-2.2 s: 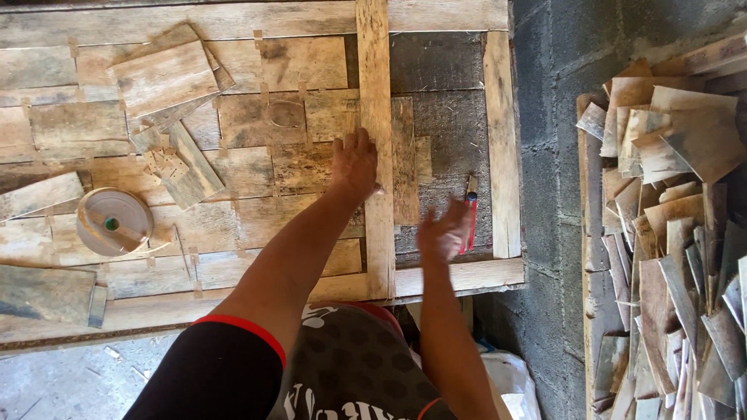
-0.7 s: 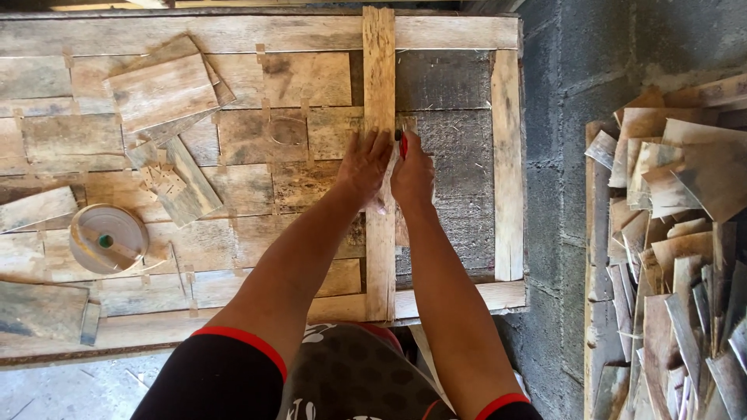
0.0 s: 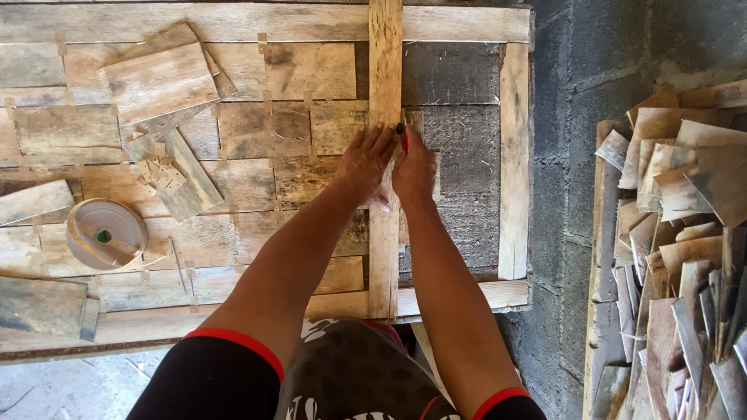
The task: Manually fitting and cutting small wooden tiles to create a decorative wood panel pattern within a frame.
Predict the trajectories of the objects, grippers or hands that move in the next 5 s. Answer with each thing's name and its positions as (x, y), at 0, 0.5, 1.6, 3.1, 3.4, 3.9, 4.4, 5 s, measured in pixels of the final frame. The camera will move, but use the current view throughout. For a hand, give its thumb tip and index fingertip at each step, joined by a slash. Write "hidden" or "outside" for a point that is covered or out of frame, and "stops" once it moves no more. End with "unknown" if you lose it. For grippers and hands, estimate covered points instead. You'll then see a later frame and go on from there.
red utility knife: (404, 140) (403, 141) (403, 173) (402, 234) (402, 242) (402, 254) (400, 268) (399, 271)
right hand: (401, 149)/(411, 123) (405, 148)/(408, 127) (406, 182)/(406, 160) (402, 241)/(405, 222) (401, 252)/(405, 232) (402, 264)/(405, 245) (400, 280)/(406, 256) (399, 284)/(406, 259)

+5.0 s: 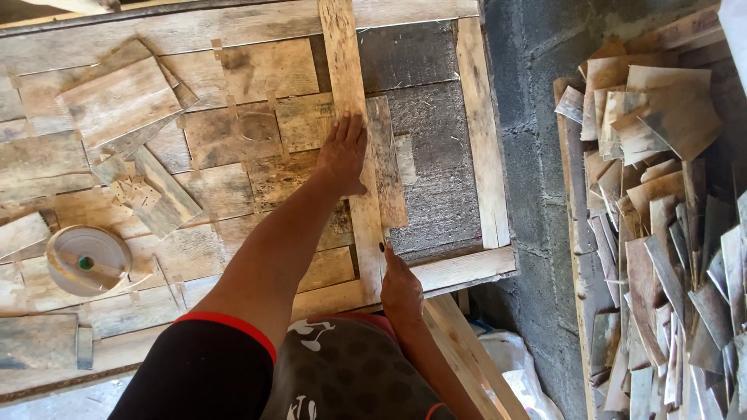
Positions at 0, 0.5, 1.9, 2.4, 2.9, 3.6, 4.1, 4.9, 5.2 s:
red utility knife: (385, 255) (393, 265) (377, 127) (374, 124) (377, 150) (380, 183) (382, 203) (385, 233) (387, 254)
right hand: (387, 268)/(390, 243) (396, 273)/(398, 250) (378, 136)/(382, 111) (379, 132)/(377, 113) (383, 161)/(380, 139) (384, 191)/(381, 171) (386, 211)/(386, 193) (387, 244)/(388, 224) (390, 265)/(391, 243)

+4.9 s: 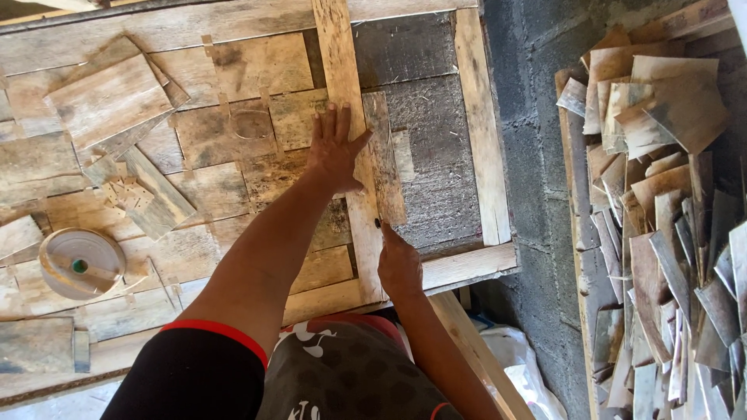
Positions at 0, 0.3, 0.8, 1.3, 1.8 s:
red utility knife: (382, 231) (385, 252) (408, 260) (425, 214) (402, 233)
narrow brown wood veneer strip: (384, 159) (384, 159) (384, 159) (393, 163) (450, 168)
left hand: (364, 194)/(372, 125) (364, 194)/(371, 126) (363, 196)/(355, 116) (368, 193)/(337, 123) (351, 190)/(319, 149)
right hand: (384, 242)/(385, 222) (387, 263)/(388, 241) (399, 259)/(408, 253) (411, 219)/(420, 217) (383, 243)/(410, 223)

